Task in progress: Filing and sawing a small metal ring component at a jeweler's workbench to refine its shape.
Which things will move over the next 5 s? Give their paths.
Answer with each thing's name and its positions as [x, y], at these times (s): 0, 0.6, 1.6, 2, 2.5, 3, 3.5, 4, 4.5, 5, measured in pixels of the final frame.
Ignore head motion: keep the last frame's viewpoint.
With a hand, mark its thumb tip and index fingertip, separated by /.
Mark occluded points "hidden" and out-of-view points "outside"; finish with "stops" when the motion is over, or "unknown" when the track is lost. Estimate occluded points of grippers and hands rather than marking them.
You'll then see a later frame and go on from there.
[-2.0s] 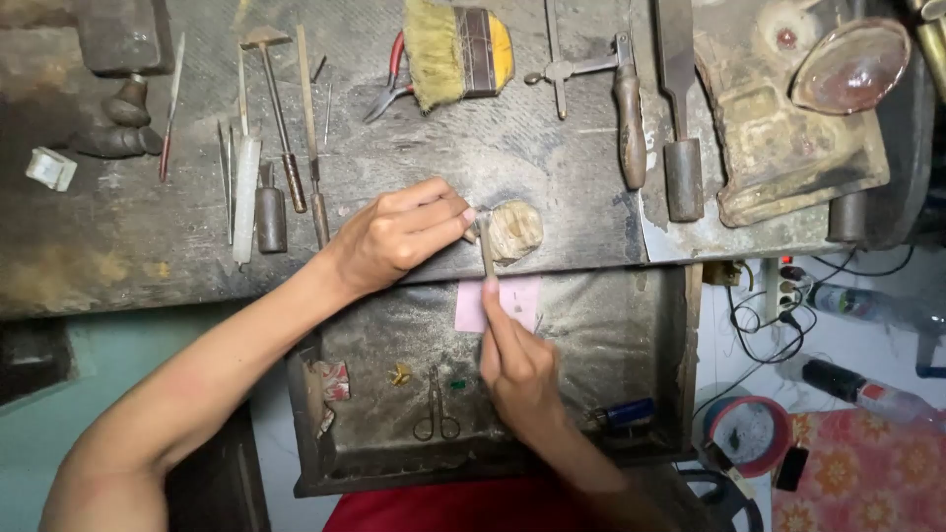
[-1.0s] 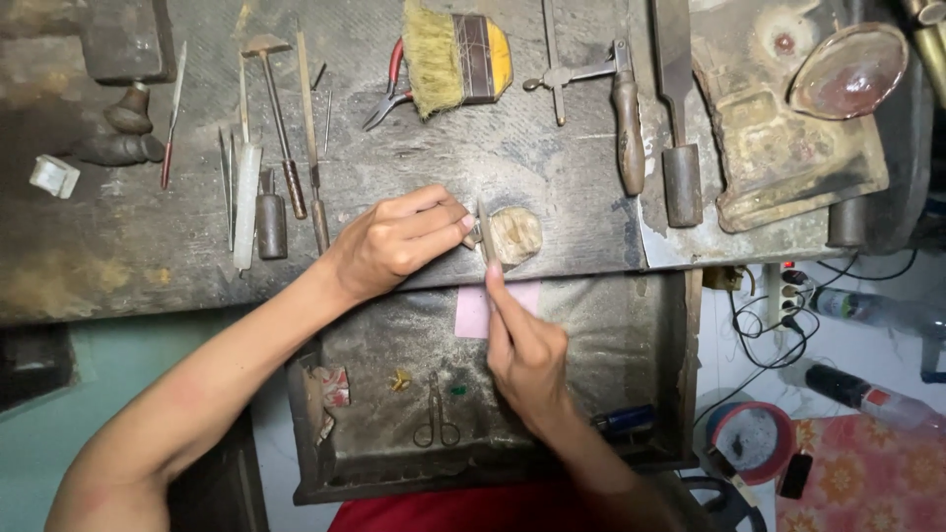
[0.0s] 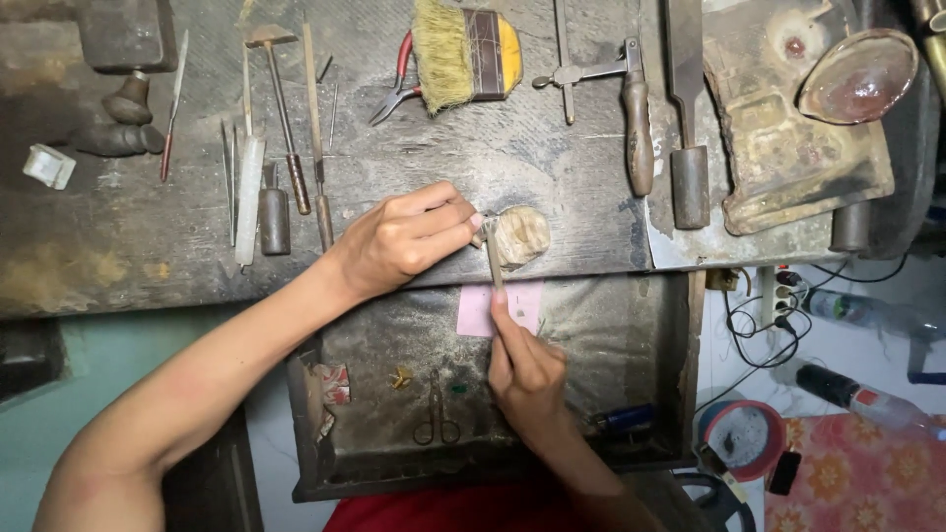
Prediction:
red-handled needle file: [495, 266] [487, 212] [489, 242] [485, 252] [485, 265] [485, 231] [485, 212] [493, 251] [488, 237] [542, 211]
right hand: [504, 327]/[491, 300] [498, 277]/[486, 245] [495, 310]/[486, 277] [481, 319]/[479, 284] [472, 332]/[482, 299] [481, 301]/[484, 264] [480, 280]/[487, 236] [487, 320]/[495, 286] [487, 309]/[491, 269] [534, 267]/[546, 226]

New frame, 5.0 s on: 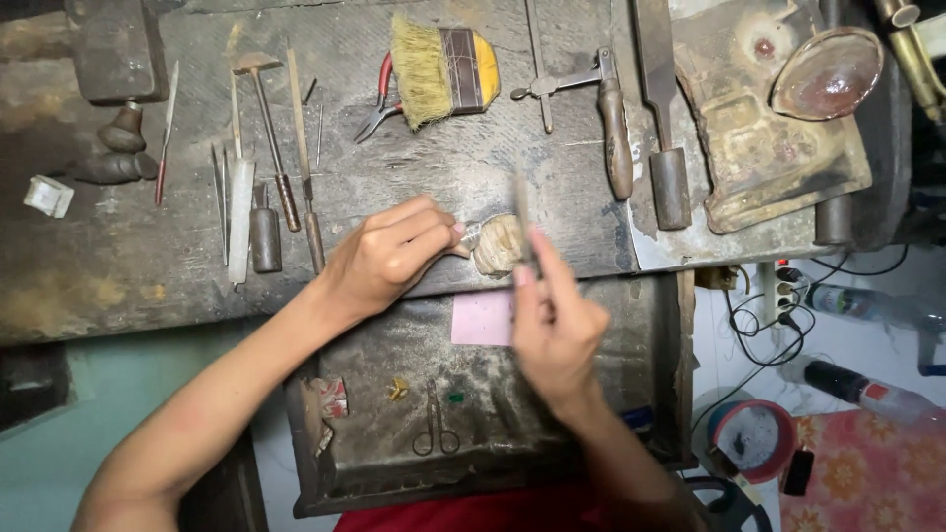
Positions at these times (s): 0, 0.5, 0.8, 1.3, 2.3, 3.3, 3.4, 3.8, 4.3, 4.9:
small square metal ring component: [470, 233] [466, 265] [452, 278] [457, 312] [462, 323] [411, 273] [417, 271] [445, 319] [431, 309] [411, 296]
red-handled needle file: [523, 219] [535, 237] stops
wide brush with yellow stub handle: [443, 72] [443, 72] [431, 73] [451, 158] [512, 320] [490, 357] [442, 408] [496, 295] [405, 254] [467, 311]
left hand: [465, 237]/[449, 247] [465, 274]/[453, 270] [457, 298]/[441, 289] [470, 332]/[462, 320] [472, 324]/[457, 310] [418, 274]/[428, 259] [399, 267]/[428, 258] [469, 333]/[445, 282] [430, 317]/[414, 309] [432, 298]/[411, 266]
right hand: [522, 274]/[531, 233] [556, 189]/[555, 172] [440, 129]/[436, 24] [481, 177]/[509, 191] [535, 329]/[543, 295] [511, 366]/[524, 335] [479, 410]/[471, 381] [536, 310]/[513, 294] [441, 284]/[432, 247] [536, 335]/[522, 308]

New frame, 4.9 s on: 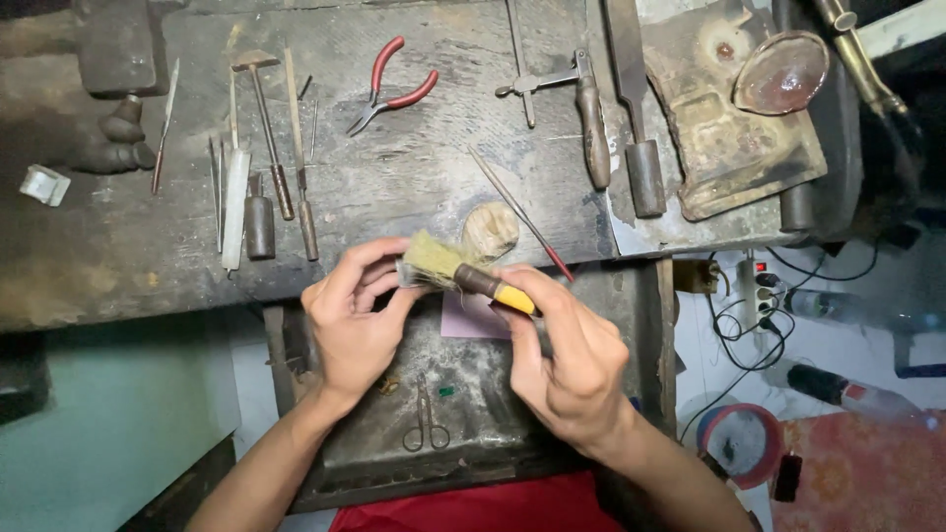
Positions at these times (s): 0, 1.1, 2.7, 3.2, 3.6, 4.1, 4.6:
small square metal ring component: [406, 273] [475, 189] [479, 187] [486, 192] [498, 180] stops
wide brush with yellow stub handle: [461, 273] [514, 351] [489, 326] stops
left hand: [427, 277]/[407, 244] [501, 204]/[479, 163] [499, 206]/[475, 165] [502, 203]/[491, 167] [486, 195]/[484, 157] [497, 203]/[490, 162] [497, 201]/[489, 162]
right hand: [526, 304]/[513, 275] [521, 318]/[505, 299] unknown

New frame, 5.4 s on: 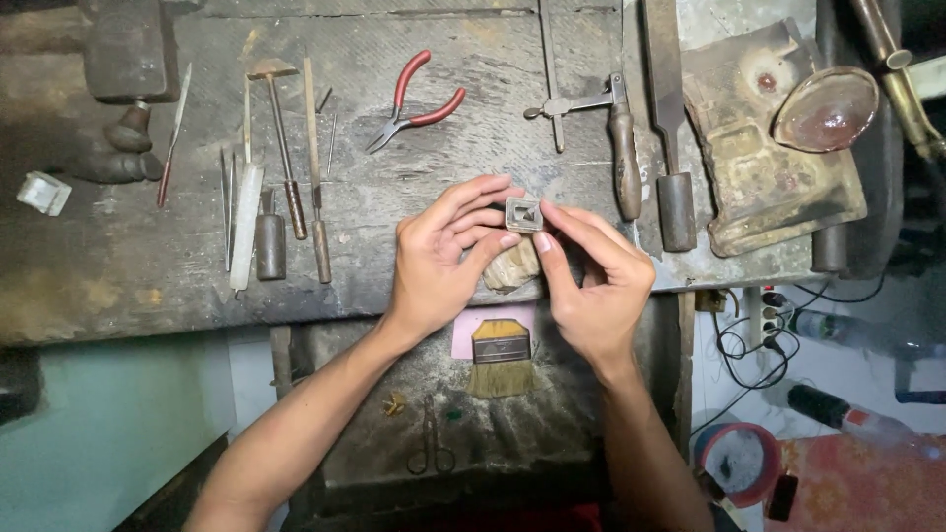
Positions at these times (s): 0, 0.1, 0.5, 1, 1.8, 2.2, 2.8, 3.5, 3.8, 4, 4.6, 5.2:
small square metal ring component: [523, 214] [522, 215] [521, 217] [518, 215] [498, 225] [495, 229] [500, 209] [505, 215] stops
left hand: [516, 231]/[506, 177] [513, 230]/[505, 176] [511, 231]/[501, 175] [509, 231]/[497, 175] [509, 231]/[503, 205] [510, 230]/[494, 208] [503, 226]/[506, 193] [508, 227]/[511, 197] [510, 228]/[513, 200] [510, 230]/[515, 204] [511, 230]/[519, 209] [511, 229]/[520, 210]
right hand: [539, 228]/[540, 208] [538, 229]/[539, 209] [541, 230]/[545, 212] [581, 216]/[586, 212] [538, 226]/[546, 213] [553, 223]/[565, 213] [620, 206]/[626, 202] [648, 204]/[649, 198] [649, 203]/[646, 194] [638, 205]/[634, 204] [624, 209]/[624, 224] [683, 194]/[688, 187]

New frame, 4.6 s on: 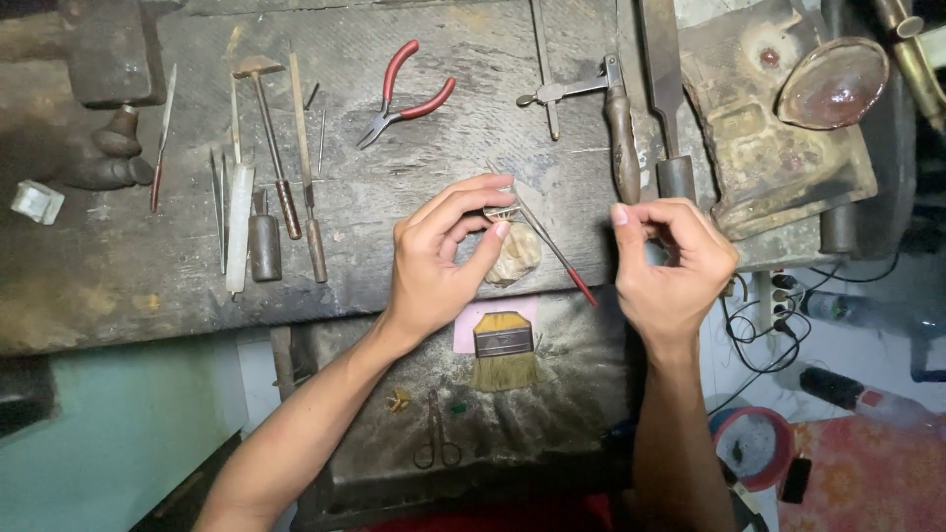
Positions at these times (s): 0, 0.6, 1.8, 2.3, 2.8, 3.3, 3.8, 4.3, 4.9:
small square metal ring component: [500, 213] [502, 212] [499, 211] [493, 224] [488, 224] [487, 227] [485, 226] [474, 222] [460, 225]
jeweler's saw with wooden handle: [610, 81] [610, 81] [614, 83] [634, 136] [530, 289] [524, 284] [599, 319] stops
left hand: [506, 222]/[513, 200] [506, 222]/[514, 202] [510, 225]/[505, 191] [502, 232]/[504, 211] [495, 234]/[497, 212] [493, 234]/[492, 221] [492, 236]/[486, 206] [493, 239]/[472, 202] [491, 235]/[464, 206]
right hand: [622, 196]/[622, 211] [683, 178]/[688, 171] [607, 151]/[629, 103] [638, 206]/[659, 141] [528, 347]/[535, 311] [518, 341]/[525, 308] [545, 348]/[555, 316] stops

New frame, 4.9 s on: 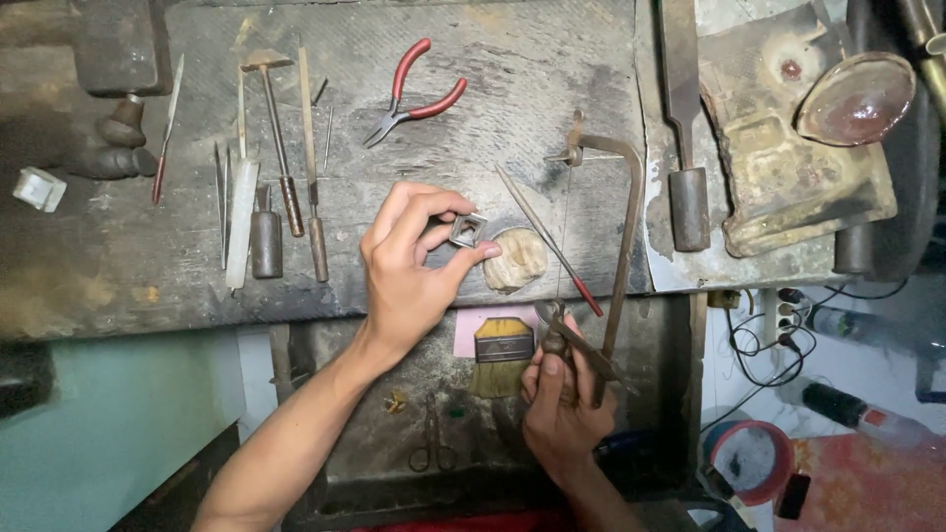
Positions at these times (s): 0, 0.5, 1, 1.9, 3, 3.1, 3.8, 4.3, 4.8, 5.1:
small square metal ring component: [467, 231] [462, 237] [461, 238] [484, 220] [498, 230] [497, 230] [497, 231] [490, 232] stops
jeweler's saw with wooden handle: [610, 328] [610, 328] [611, 328] [594, 323] [526, 288] [526, 289] [524, 287] [513, 280] stops
left hand: [498, 241]/[472, 211] [502, 247]/[460, 223] [504, 249]/[457, 228] [499, 244]/[489, 198] [501, 243]/[494, 232] [501, 243]/[494, 232] [503, 243]/[493, 232] [496, 244]/[494, 222] stops
right hand: [550, 358]/[565, 326] [551, 356]/[566, 321] [551, 355]/[564, 322] [541, 358]/[552, 329] [518, 347]/[535, 320] [519, 346]/[534, 319] [520, 344]/[531, 316] [530, 344]/[526, 311] [539, 348]/[525, 310] [530, 345]/[526, 310]

